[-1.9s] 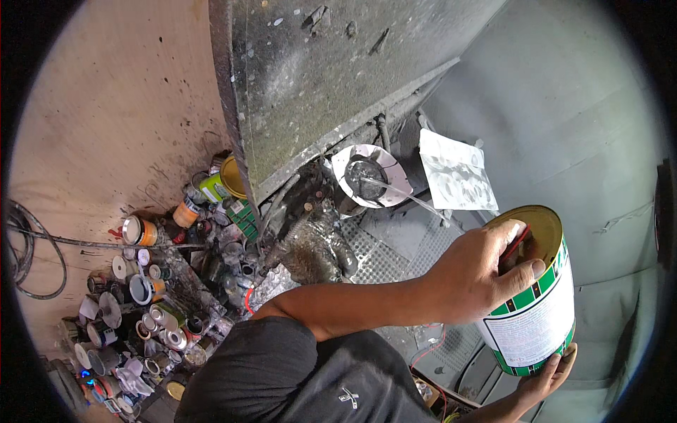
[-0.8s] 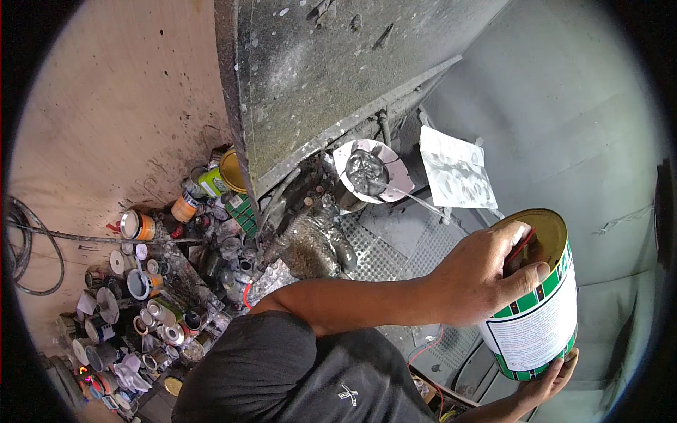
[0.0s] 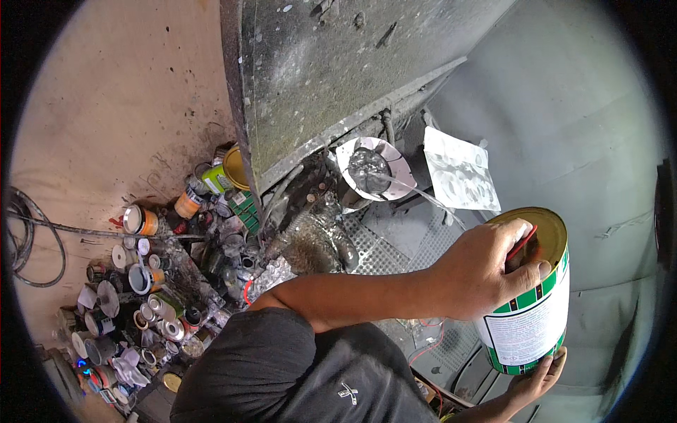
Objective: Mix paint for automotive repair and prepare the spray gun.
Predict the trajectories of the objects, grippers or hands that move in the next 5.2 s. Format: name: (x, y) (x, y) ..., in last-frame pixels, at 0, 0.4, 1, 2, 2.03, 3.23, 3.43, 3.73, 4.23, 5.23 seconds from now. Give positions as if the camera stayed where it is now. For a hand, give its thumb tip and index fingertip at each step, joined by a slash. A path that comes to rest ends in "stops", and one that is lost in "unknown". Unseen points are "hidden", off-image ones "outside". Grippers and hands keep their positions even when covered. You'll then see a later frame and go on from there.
green and white can with gold lid: (524, 295) (508, 286) (424, 280) (195, 381) (194, 388) (179, 397) stops
black paint cup: hidden hidden (122, 318) (122, 318) (122, 318) (116, 328) (105, 343) (97, 353) (255, 356) (441, 136)
small metal scraper: hidden hidden hidden hidden hidden (290, 382) (260, 376) hidden hidden hidden
left hand: (543, 272)/(531, 253) (535, 253)/(517, 248) (457, 282)/(445, 274) (201, 372)/(203, 373) (198, 376)/(200, 377) (129, 334)/(103, 325) (120, 348)/(91, 343) (120, 362)/(84, 360) (258, 404)/(206, 364) (293, 378)/(296, 359)
right hand: (551, 359)/(560, 344) (533, 342)/(535, 335) (426, 317)/(420, 306) (342, 350)/(344, 343) (339, 353)/(342, 345) (285, 389)/(289, 380) (256, 383)/(257, 370) (177, 372)/(159, 351) (281, 367)/(259, 342) (452, 155)/(439, 106)

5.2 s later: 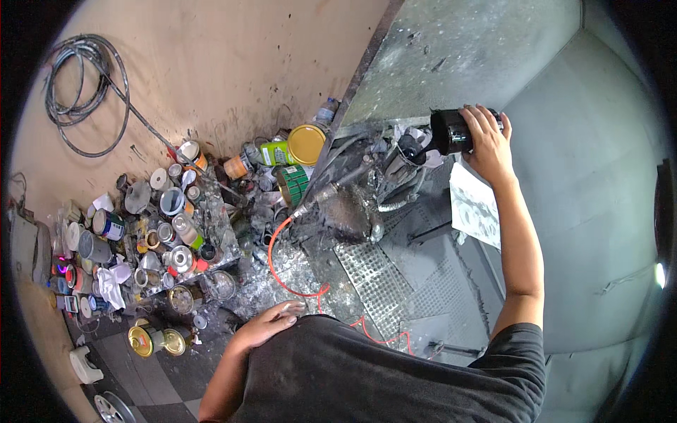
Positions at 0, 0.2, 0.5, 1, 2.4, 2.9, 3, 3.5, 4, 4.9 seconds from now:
green and white can with gold lid: (145, 339) (145, 339) (145, 339) (145, 339) (145, 339) (145, 339) (145, 339) (145, 339) (159, 340) (278, 340)
black paint cup: (463, 130) (467, 122) (469, 105) (469, 87) (148, 249) (136, 219) (137, 221) stops
small metal scraper: hidden hidden hidden (279, 317) hidden (163, 382) (164, 382) (154, 352) (303, 391) (339, 357)
left hand: (294, 320)/(302, 306) (294, 320)/(302, 306) (293, 322)/(301, 308) (274, 334)/(288, 330) (194, 376)/(191, 367) (162, 386)/(163, 384) (160, 384)/(160, 381) (158, 357)/(157, 356) (160, 338)/(159, 341) (283, 350)/(275, 348)
right hand: (470, 149)/(464, 109) (475, 141)/(465, 101) (481, 118)/(463, 85) (484, 97)/(460, 65) (144, 276)/(144, 224) (132, 236)/(140, 203) (134, 236)/(138, 202) (152, 244)/(154, 223) (290, 396)/(308, 388) (328, 353)/(329, 354)

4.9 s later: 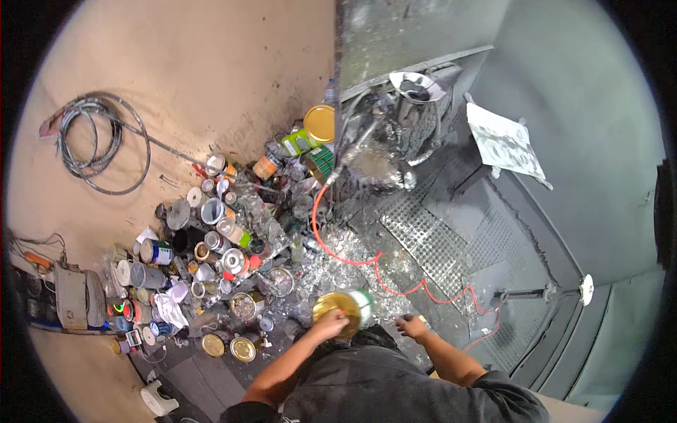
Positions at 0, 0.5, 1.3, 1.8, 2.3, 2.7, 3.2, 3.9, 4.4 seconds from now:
green and white can with gold lid: (343, 313) (480, 249) (491, 137) (510, 129) (506, 129) (517, 134) (518, 134) (488, 159) (373, 298)
left hand: (349, 322)/(342, 323) (507, 262)/(492, 250) (519, 110)/(496, 109) (517, 90)/(497, 91) (513, 88)/(496, 96) (520, 87)/(502, 96) (522, 87)/(506, 97) (532, 150)/(514, 150) (389, 298)/(384, 296)
right hand: (395, 317)/(396, 320) (492, 279)/(472, 277) (524, 223)/(527, 222) (550, 226)/(564, 225) (555, 218)/(562, 224) (566, 229)/(573, 234) (569, 226)/(576, 231) (499, 255)/(497, 248) (405, 314)/(402, 311)

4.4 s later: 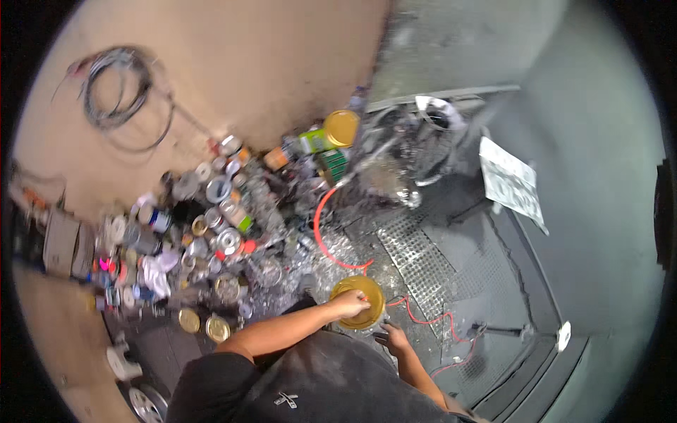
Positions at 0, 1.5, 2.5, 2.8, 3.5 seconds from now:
green and white can with gold lid: (357, 302) (187, 330) stops
small metal scraper: (381, 336) hidden (252, 403) (248, 398) hidden
left hand: (371, 306)/(366, 302) (245, 323)/(243, 318) (251, 411)/(258, 413) outside/(248, 417) outside
right hand: (383, 325)/(381, 321) (309, 339)/(312, 331) (332, 391)/(331, 388) (294, 388)/(298, 379) (169, 409)/(169, 400)

